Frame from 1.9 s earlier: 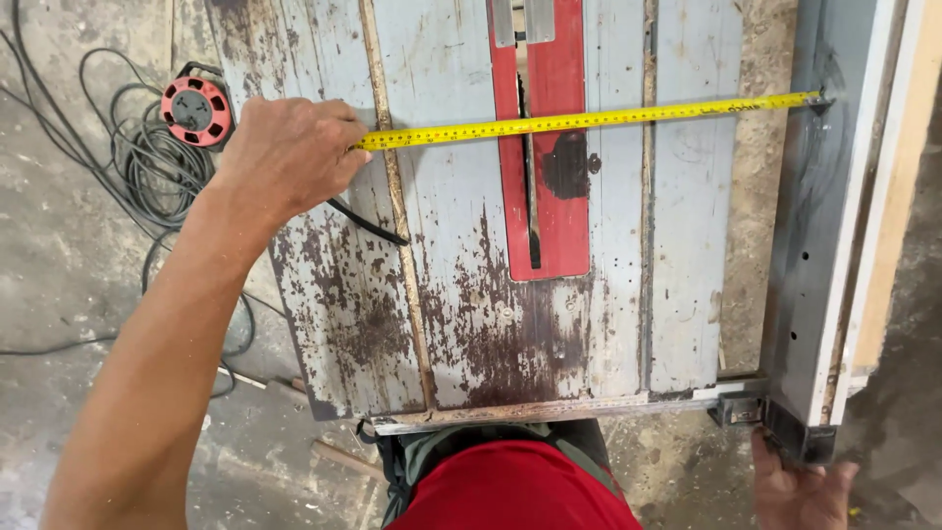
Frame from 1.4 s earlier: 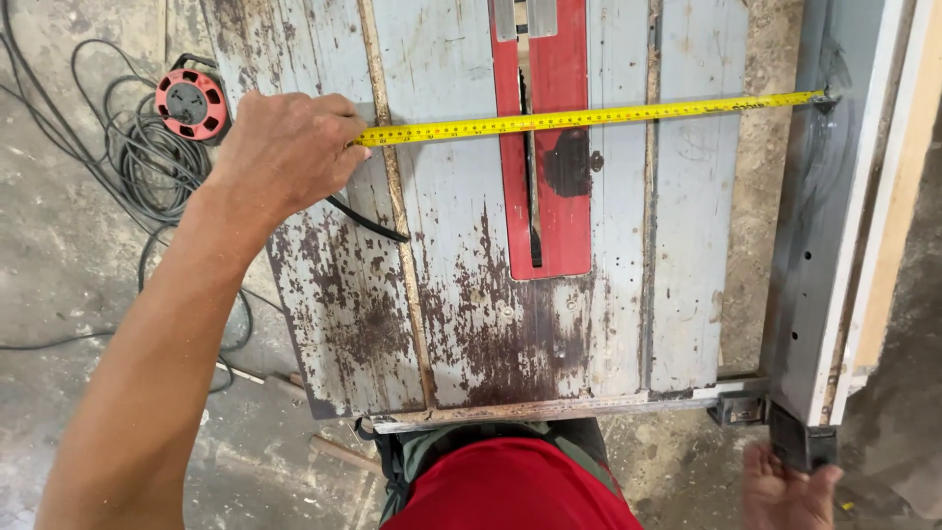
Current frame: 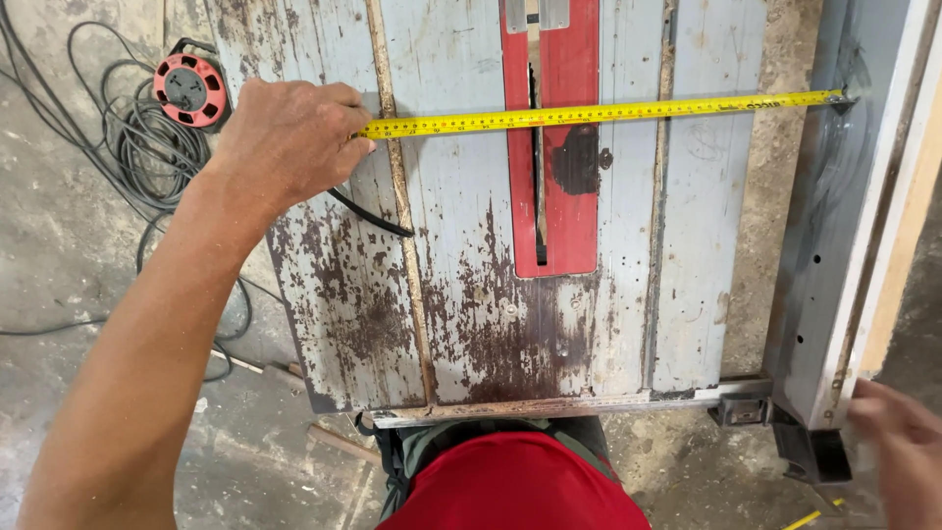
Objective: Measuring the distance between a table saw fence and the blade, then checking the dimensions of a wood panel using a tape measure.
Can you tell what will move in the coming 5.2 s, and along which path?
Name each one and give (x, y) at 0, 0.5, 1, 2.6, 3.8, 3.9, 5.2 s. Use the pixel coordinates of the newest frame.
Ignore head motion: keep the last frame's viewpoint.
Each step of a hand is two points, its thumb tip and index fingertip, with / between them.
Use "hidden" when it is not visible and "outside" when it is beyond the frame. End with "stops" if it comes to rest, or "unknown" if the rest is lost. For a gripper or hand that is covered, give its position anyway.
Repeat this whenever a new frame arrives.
yellow tape measure: (368, 130) (360, 121) (253, 136) (388, 214) (390, 205) (393, 204) (436, 443)
metal table saw fence: (862, 206) (862, 222) (862, 222) (862, 222) (862, 222) (862, 222) (836, 236)
left hand: (368, 144)/(356, 132) (361, 138)/(349, 121) (271, 157)/(265, 162) (384, 232)/(372, 210) (386, 221)/(378, 196) (390, 221)/(384, 198) (459, 433)/(440, 409)

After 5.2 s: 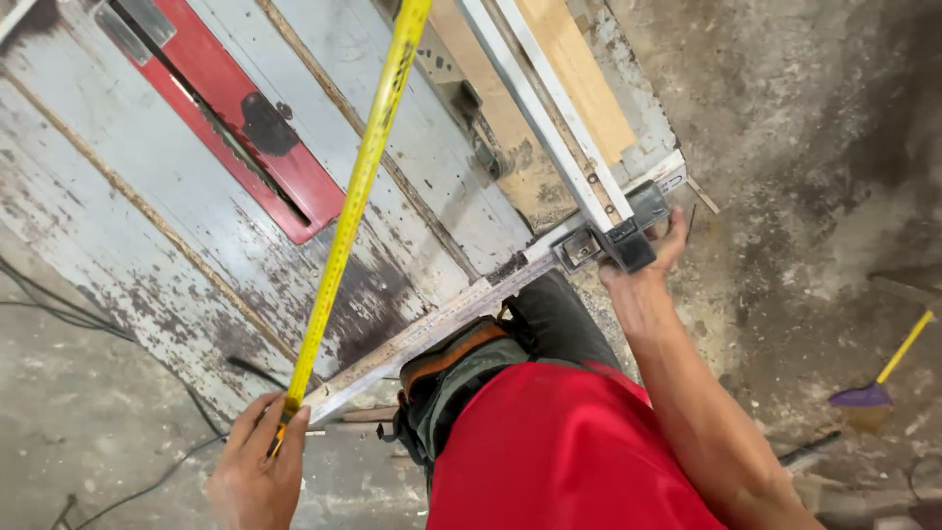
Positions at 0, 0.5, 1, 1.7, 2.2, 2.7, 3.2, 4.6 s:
yellow tape measure: (281, 427) (341, 390) (419, 500) (661, 458) (595, 441) (726, 445) (763, 418) outside
metal table saw fence: (545, 110) outside stops
left hand: (303, 413)/(282, 398) (365, 376)/(345, 356) (500, 406)/(445, 339) (647, 437)/(640, 428) (613, 455)/(614, 442) (709, 434)/(703, 427) (739, 408)/(732, 400) outside
right hand: (679, 210)/(634, 200) (624, 281)/(610, 281) (559, 387)/(547, 365) (643, 438)/(650, 434) (586, 435)/(595, 426) (725, 451)/(714, 428) (756, 416)/(746, 399) outside

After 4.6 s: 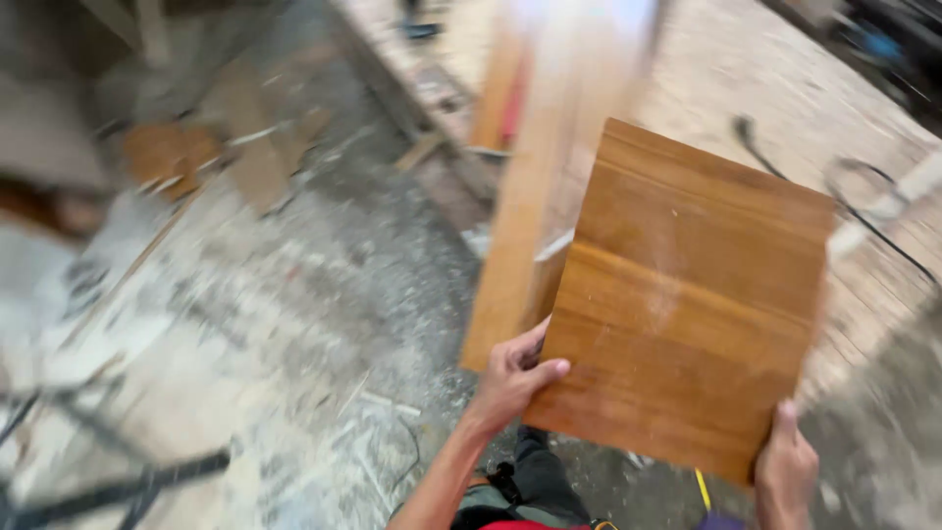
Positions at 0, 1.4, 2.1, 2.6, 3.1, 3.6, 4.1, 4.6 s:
square glossy wood panel: (684, 302) outside outside (98, 520) (112, 527) (136, 512) (118, 518) (115, 524)
left hand: (565, 363)/(560, 312) outside outside (91, 513)/(119, 489) (90, 526)/(118, 503) outside outside outside
right hand: (783, 403)/(770, 420) (143, 526)/(215, 512) outside outside outside outside outside outside

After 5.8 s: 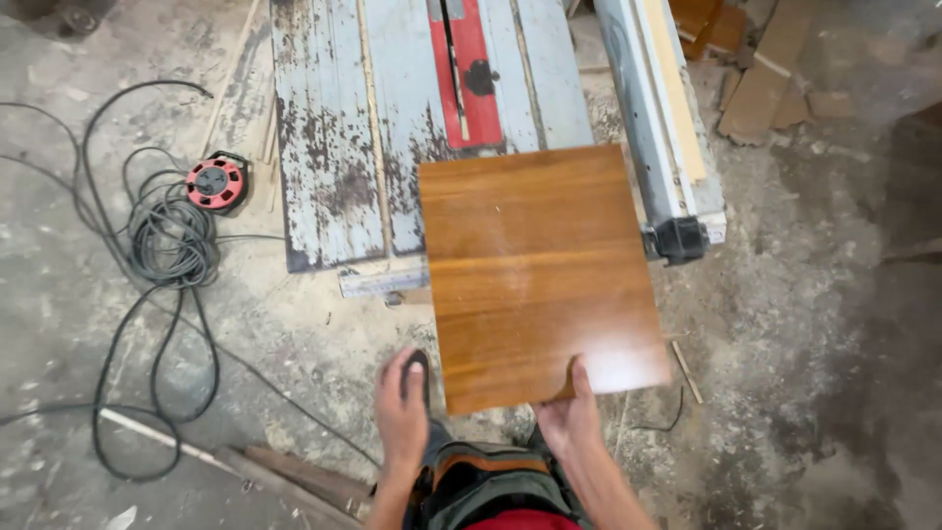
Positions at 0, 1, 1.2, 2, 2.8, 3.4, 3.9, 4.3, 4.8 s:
square glossy wood panel: (540, 277) (544, 252) (543, 240) (541, 235) (539, 224) (540, 218) stops
left hand: (425, 362)/(423, 343) (511, 374)/(561, 317) (512, 360)/(561, 307) (546, 341)/(578, 288) (539, 330)/(576, 281) stops
right hand: (580, 357)/(560, 355) (536, 249)/(552, 207) (524, 232)/(540, 185) (526, 218)/(538, 177) (521, 207)/(534, 166) (521, 202)/(533, 160) stops

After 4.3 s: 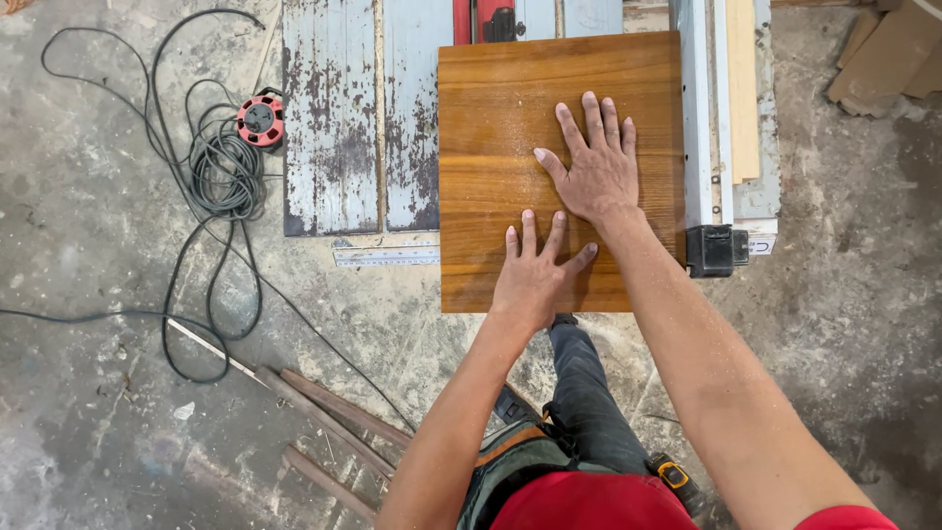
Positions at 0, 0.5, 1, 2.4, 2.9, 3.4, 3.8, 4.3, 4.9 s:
yellow tape measure: (671, 476) (671, 476) (671, 476) (671, 476) (658, 459) (651, 429) (518, 260) (509, 248) (474, 245)
square glossy wood panel: (561, 174) (560, 175) (558, 175) (565, 247) (531, 256) (526, 244) (542, 277) (526, 270) (531, 268)
left hand: (542, 301)/(595, 247) (543, 298)/(595, 247) (553, 293)/(600, 244) (472, 290)/(476, 288) (450, 327)/(460, 319) (451, 320)/(458, 308) (459, 340)/(465, 330) (454, 329)/(421, 318) (513, 263)/(505, 220)
right hand: (539, 153)/(561, 107) (539, 154)/(561, 107) (541, 152)/(562, 105) (532, 236)/(550, 183) (669, 429)/(676, 422) (678, 397)/(653, 389) (558, 240)/(550, 225) (555, 225)/(550, 220) (535, 236)/(536, 225)

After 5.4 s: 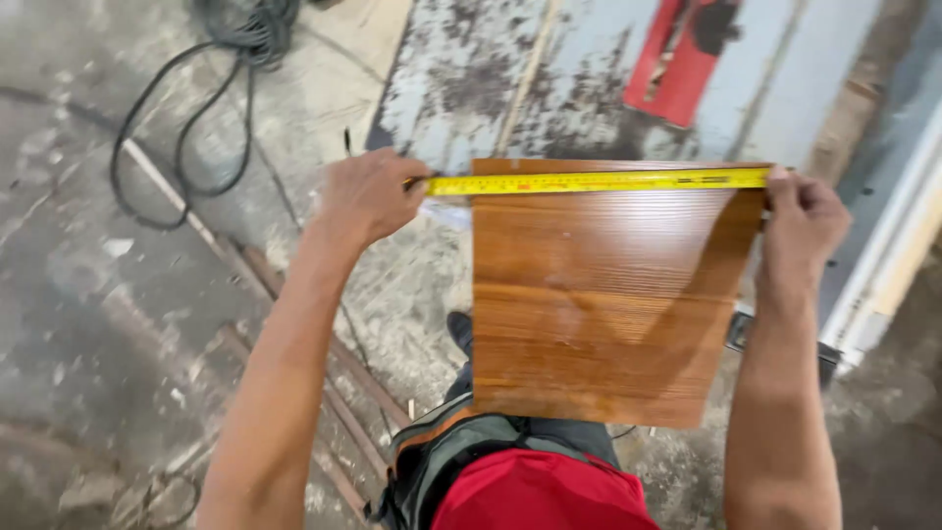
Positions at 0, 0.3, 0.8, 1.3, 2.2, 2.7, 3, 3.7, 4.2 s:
yellow tape measure: (418, 185) (440, 176) (447, 180) (447, 181) (450, 178) (460, 217) (526, 300) (674, 484) (648, 469)
square glossy wood panel: (606, 287) (606, 287) (606, 287) (606, 287) (606, 287) (606, 287) (606, 287) (590, 285) (450, 234)
left hand: (423, 185)/(424, 180) (437, 168)/(433, 181) (438, 167)/(429, 172) (436, 166)/(428, 170) (434, 165)/(430, 163) (485, 225)/(465, 184) (561, 294)/(516, 220) (501, 322)/(486, 302) (347, 285)/(351, 281)
right hand: (780, 173)/(773, 177) (755, 175)/(758, 164) (756, 178)/(762, 160) (758, 175)/(773, 156) (765, 174)/(751, 176) (811, 192)/(811, 182) (590, 337)/(602, 282) (662, 475)/(666, 461) (638, 468)/(649, 456)

